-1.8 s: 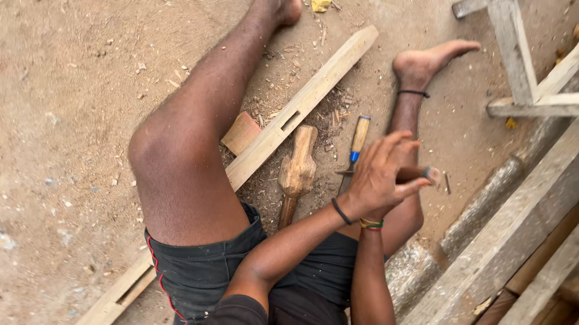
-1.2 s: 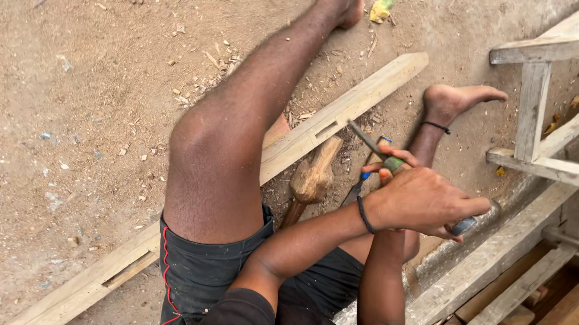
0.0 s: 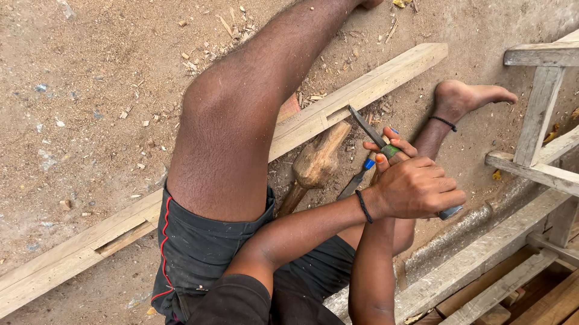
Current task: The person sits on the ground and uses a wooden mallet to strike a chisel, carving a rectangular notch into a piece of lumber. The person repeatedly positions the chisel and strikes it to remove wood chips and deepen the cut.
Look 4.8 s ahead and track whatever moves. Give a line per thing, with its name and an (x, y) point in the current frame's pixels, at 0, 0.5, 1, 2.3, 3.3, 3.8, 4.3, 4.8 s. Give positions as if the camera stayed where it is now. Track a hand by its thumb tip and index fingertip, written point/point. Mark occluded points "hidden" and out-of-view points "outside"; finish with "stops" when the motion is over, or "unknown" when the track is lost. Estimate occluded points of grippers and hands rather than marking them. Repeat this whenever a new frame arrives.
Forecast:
narrow chisel with dark wooden handle and green band: (400, 159) (399, 149) (393, 133) (383, 128) (400, 139) (389, 134) (394, 140) (419, 175)
left hand: (453, 196)/(443, 195) (464, 186)/(467, 173) (454, 155)/(451, 141) (433, 142)/(429, 134) (443, 155)/(434, 156) (449, 155)/(447, 148) (424, 167)/(440, 132) (427, 194)/(438, 166)
right hand: (379, 154)/(397, 138) (470, 158)/(477, 150) (447, 111)/(418, 111) (422, 115)/(411, 111) (470, 137)/(444, 133) (480, 147)/(432, 132) (495, 128)/(444, 121) (428, 211)/(404, 198)

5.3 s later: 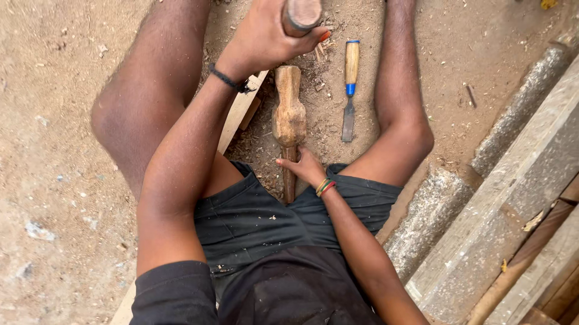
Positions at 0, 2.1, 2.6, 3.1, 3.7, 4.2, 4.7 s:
narrow chisel with dark wooden handle and green band: (293, 22) hidden (322, 34) (321, 30) (322, 43) (312, 31) (279, 0)
wooden mallet: (289, 128) (501, 179) (523, 160) (455, 111) (495, 124) (417, 106) (392, 87)
right hand: (278, 161)/(296, 151) (433, 151)/(440, 147) (455, 145)/(484, 142) (413, 130)/(437, 126) (434, 134)/(461, 128) (394, 137)/(421, 121) (381, 129)/(405, 109)

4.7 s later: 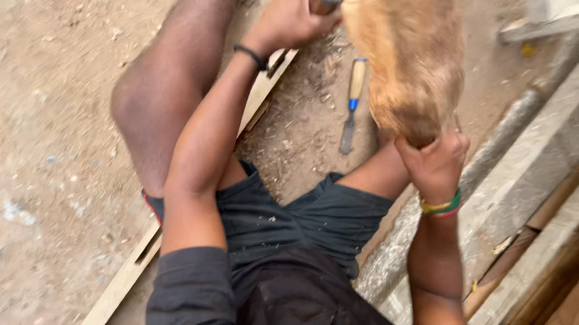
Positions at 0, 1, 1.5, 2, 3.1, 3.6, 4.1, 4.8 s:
narrow chisel with dark wooden handle and green band: (317, 7) (348, 47) (342, 41) (336, 35) (358, 44) (352, 48) (339, 41) (316, 30)
wooden mallet: (414, 99) (422, 99) (400, 95) (516, 141) (438, 106) (505, 102) (404, 80) (336, 125)
left hand: (343, 39)/(349, 13) (365, 62)/(367, 39) (354, 56)/(361, 23) (362, 59)/(365, 28) (368, 64)/(373, 20) (358, 60)/(361, 28) (351, 63)/(355, 28) (359, 38)/(341, 15)
right hand: (398, 138)/(422, 121) (404, 139)/(426, 124) (387, 139)/(404, 121) (452, 142)/(506, 140) (390, 139)/(402, 136) (443, 113)/(465, 115) (382, 130)/(401, 124) (317, 156)/(329, 150)

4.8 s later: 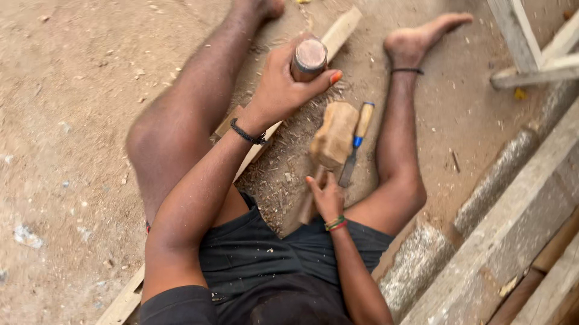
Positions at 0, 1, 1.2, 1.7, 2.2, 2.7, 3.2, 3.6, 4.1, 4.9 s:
narrow chisel with dark wooden handle and green band: (301, 70) (307, 140) stops
flat chisel with light wooden handle and blue collar: (357, 142) (358, 144) (372, 139) (390, 146) (385, 134) (358, 113) (347, 109) (366, 112) (354, 109) (327, 99)
left hand: (337, 78)/(321, 60) (323, 106)/(307, 76) (296, 118)/(280, 105) (285, 130)/(275, 121) (402, 152)/(406, 108) (394, 121)/(387, 105) (379, 104)/(366, 87) (377, 103)/(363, 87) (372, 95)/(355, 86) (365, 89)/(353, 76)
right hand: (311, 181)/(322, 175) (352, 149)/(359, 156) (363, 143)/(368, 150) (381, 150)/(381, 150) (384, 133)/(376, 126) (383, 113)/(369, 105) (355, 118)/(344, 111) (399, 107)/(373, 107) (400, 102)/(378, 100) (286, 72)/(292, 78)

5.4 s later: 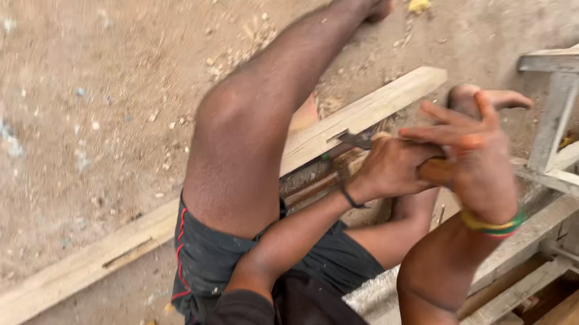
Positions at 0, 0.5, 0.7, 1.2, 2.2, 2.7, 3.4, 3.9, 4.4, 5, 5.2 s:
flat chisel with light wooden handle and blue collar: (403, 158) (393, 157) (390, 164) (385, 161) (391, 153) (389, 149) (378, 146) (369, 137) (374, 140) (419, 198) (406, 170)
left hand: (441, 182)/(441, 159) (425, 179)/(431, 156) (423, 183)/(426, 162) (415, 183)/(423, 164) (427, 171)/(426, 152) (422, 168)/(424, 148) (415, 159)/(411, 145) (400, 157)/(394, 143) (401, 154)/(394, 146) (444, 215)/(438, 202) (437, 189)/(427, 177)
right hand: (440, 144)/(408, 135) (437, 159)/(406, 146) (485, 181)/(425, 154) (476, 170)/(426, 148) outside/(487, 136) (504, 153)/(457, 129) (422, 129)/(404, 122) (406, 124)/(386, 120) (410, 148)/(388, 134) (498, 243)/(444, 227) (490, 203)/(438, 197)

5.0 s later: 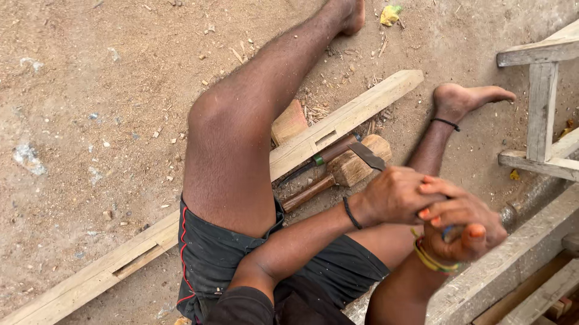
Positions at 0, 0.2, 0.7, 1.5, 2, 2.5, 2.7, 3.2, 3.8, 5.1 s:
narrow chisel with dark wooden handle and green band: (325, 156) (325, 156) (325, 156) (325, 156) (325, 156) (325, 156) (325, 156) (328, 171) (332, 148) (420, 181)
wooden mallet: (345, 170) (345, 170) (345, 170) (345, 170) (345, 170) (345, 170) (345, 170) (345, 170) (345, 170) (361, 180)
flat chisel with light wooden handle and blue collar: (410, 195) (392, 168) (374, 152) (370, 153) (368, 154) (380, 169) (426, 222) (394, 189) (388, 181) (388, 181)
left hand: (438, 211)/(431, 199) (427, 186)/(416, 175) (422, 165)/(411, 145) (405, 165)/(402, 145) (396, 160)/(390, 143) (409, 181)/(408, 164) (454, 243)/(457, 219) (371, 151)/(370, 140) (343, 150)/(339, 136) (424, 173)/(437, 157)
right hand: (483, 230)/(435, 220) (468, 190)/(425, 191) (424, 143)/(401, 151) (401, 130)/(381, 122) (385, 129)/(366, 130) (427, 192)/(416, 163) (431, 216)/(420, 190) (374, 176)/(368, 186) (354, 182)/(358, 183) (323, 181)/(321, 182)

